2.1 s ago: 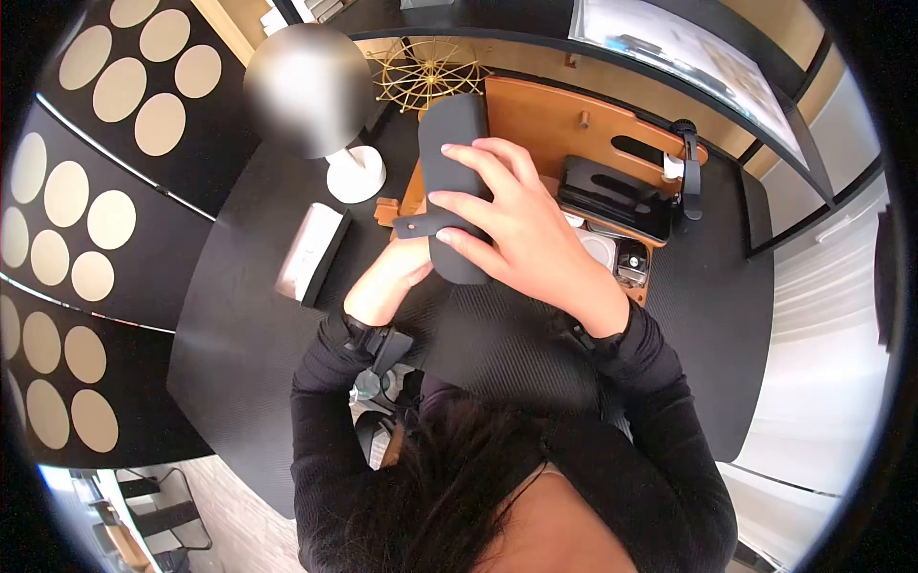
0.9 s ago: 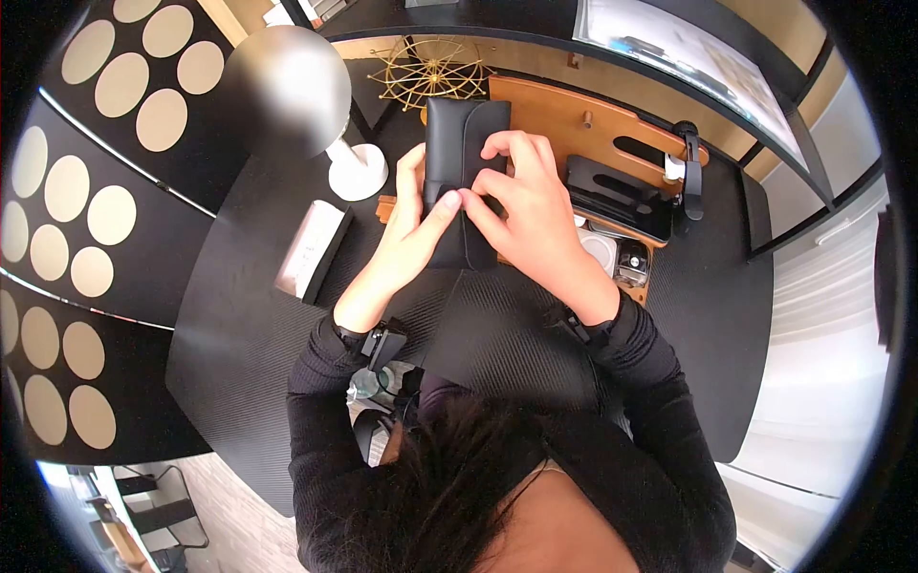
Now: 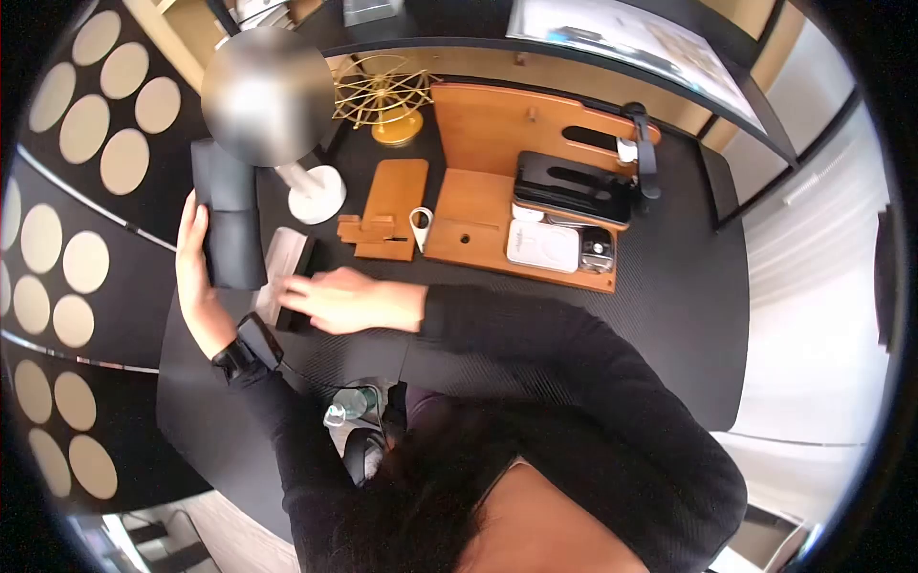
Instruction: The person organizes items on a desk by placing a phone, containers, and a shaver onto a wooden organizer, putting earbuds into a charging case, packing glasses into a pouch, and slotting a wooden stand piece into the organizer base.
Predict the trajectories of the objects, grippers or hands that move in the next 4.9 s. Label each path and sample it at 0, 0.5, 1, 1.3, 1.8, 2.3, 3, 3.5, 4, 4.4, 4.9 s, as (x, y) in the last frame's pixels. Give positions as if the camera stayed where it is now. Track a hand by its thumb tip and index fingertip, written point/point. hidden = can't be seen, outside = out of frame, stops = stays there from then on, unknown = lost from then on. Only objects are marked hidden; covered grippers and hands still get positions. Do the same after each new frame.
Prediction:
black leather glasses pouch: (229, 213) (300, 216) (411, 204) (470, 140) (472, 140) (469, 111) stops
gray triangular glasses case: (285, 276) (404, 311) (466, 329) (468, 338) (462, 347) (479, 184) (470, 167) stops
small teardrop-shaped metal gadget: (420, 226) (420, 226) (420, 226) (420, 226) (420, 226) (420, 226) (420, 226) (420, 226) (418, 241) (416, 253) (530, 173)
small notched wooden piece: (366, 229) (366, 229) (366, 229) (366, 229) (366, 229) (366, 229) (374, 221) (384, 221) (385, 227) stops
left hand: (201, 206)/(205, 186) (266, 204)/(276, 177) (388, 189)/(392, 169) (449, 153)/(448, 121) (452, 150)/(446, 141) (432, 151)/(433, 141) (361, 242)/(370, 216) (371, 231)/(374, 217) (371, 235)/(381, 218) (373, 232)/(375, 218) (380, 235)/(379, 226)
right hand: (318, 322)/(287, 297) (403, 355)/(399, 344) (494, 347)/(460, 299) (508, 343)/(467, 304) (523, 341)/(475, 309) (478, 185)/(459, 139) (467, 165)/(447, 123) (472, 171)/(445, 126) (427, 234)/(411, 210) (420, 244)/(421, 240) (545, 164)/(542, 152)

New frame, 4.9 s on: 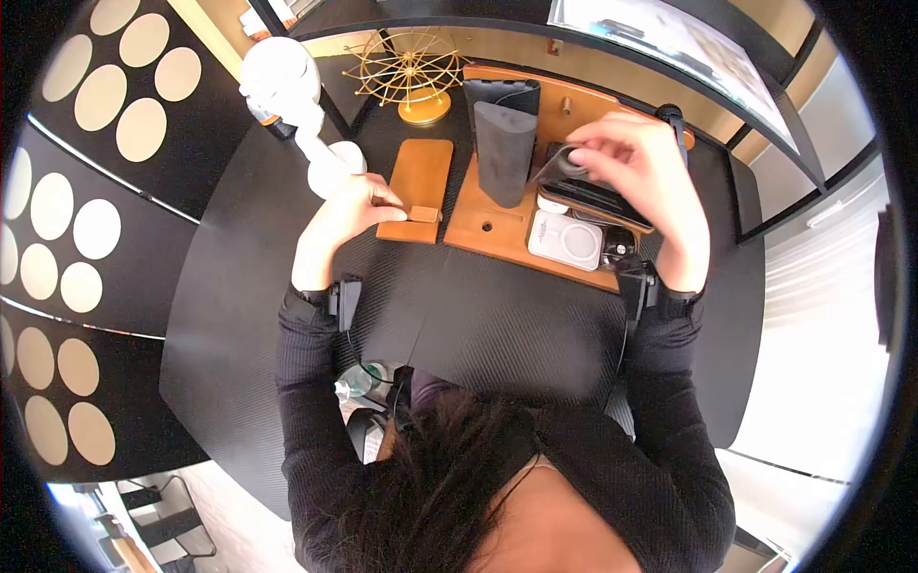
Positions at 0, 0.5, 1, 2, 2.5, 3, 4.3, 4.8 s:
small teardrop-shaped metal gadget: (562, 166) (576, 135) (572, 124) (560, 116) stops
wooden slotted stand panel: (417, 186) (417, 186) (418, 176) (418, 148) (415, 168) (423, 201) (488, 154) (494, 155)
small notched wooden piece: (412, 213) (411, 211) hidden hidden (419, 273) (416, 271) (484, 215) (484, 214)
left hand: (400, 216)/(400, 206) (398, 214)/(396, 206) (415, 199)/(390, 168) (408, 206)/(378, 133) (430, 206)/(422, 174) (459, 216)/(468, 200) (472, 222)/(481, 181) (464, 192)/(477, 185)
right hand: (579, 159)/(576, 145) (584, 126)/(586, 118) (578, 110)/(582, 102) (573, 105)/(575, 99) (518, 177)/(517, 168) (437, 316)/(424, 306) (512, 254)/(501, 237) (513, 252)/(502, 230)

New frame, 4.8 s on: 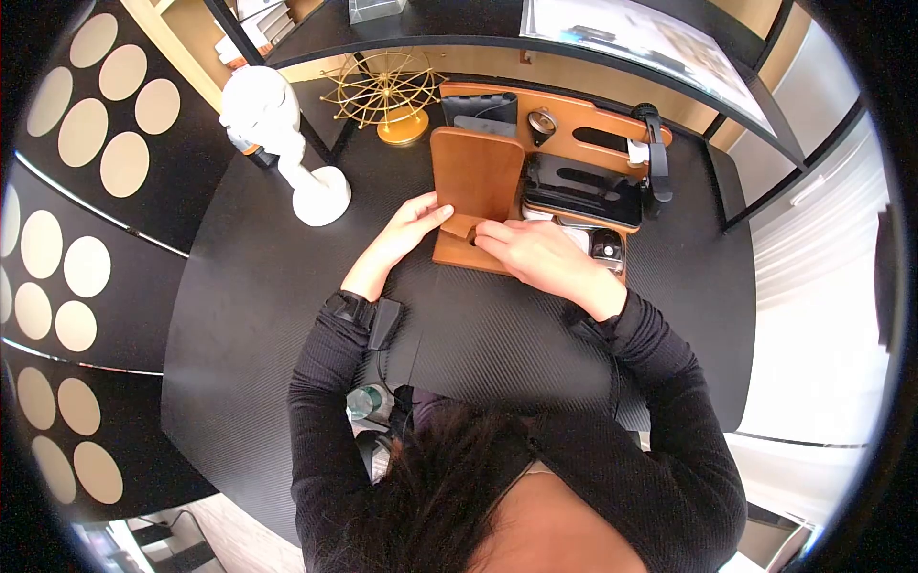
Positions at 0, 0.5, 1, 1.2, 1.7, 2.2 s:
small notched wooden piece: (470, 229) (490, 260) (465, 277) (466, 264) (461, 223) (464, 225)
left hand: (449, 209)/(461, 201) (451, 212)/(462, 205) (457, 220)/(462, 201) (451, 216)/(457, 199) (458, 232)/(462, 192) (460, 238)/(465, 193)
right hand: (502, 264)/(490, 244) (474, 307)/(482, 275) (489, 273)/(477, 261) (492, 276)/(491, 267) (491, 241)/(485, 229) (499, 248)/(487, 234)

